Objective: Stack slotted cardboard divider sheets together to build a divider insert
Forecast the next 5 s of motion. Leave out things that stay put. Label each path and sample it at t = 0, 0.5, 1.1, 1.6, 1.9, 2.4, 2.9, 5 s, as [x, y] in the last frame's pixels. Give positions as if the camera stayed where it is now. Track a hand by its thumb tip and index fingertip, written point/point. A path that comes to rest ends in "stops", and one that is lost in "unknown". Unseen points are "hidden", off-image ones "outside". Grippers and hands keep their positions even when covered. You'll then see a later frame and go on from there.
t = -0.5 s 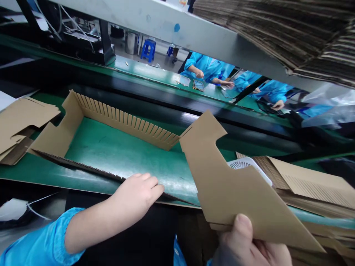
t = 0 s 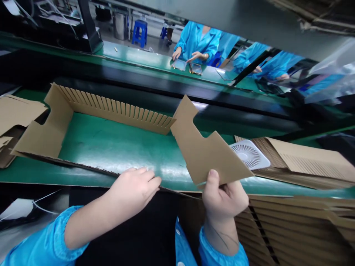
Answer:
notched cardboard end panel: [204, 153] [211, 152] [199, 159] [188, 159] [186, 159] [187, 160] [185, 156] [177, 153]
long slotted cardboard strip: [103, 171] [106, 170] [104, 170] [100, 172] [97, 171] [111, 176] [111, 176] [105, 170]
left hand: [155, 183]/[154, 186] [157, 175]/[150, 183] [156, 177]/[149, 186] [154, 180]/[149, 190] [155, 181]/[149, 190] [164, 130]/[166, 119] [161, 125]/[161, 121] [178, 185]/[181, 186]
right hand: [209, 172]/[210, 173] [217, 173]/[215, 179] [203, 184]/[223, 172] [198, 186]/[209, 168] [199, 188]/[209, 171] [194, 182]/[205, 169] [191, 178]/[196, 163] [184, 188]/[187, 201]

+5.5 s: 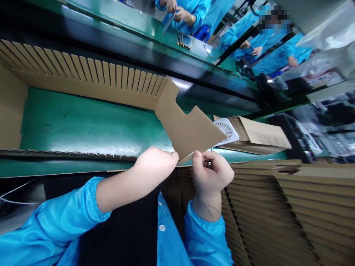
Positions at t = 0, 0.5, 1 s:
notched cardboard end panel: [184, 127] [176, 132] [174, 130]
right hand: [196, 153]/[197, 161] [188, 158]/[192, 170] [192, 155]/[196, 169]

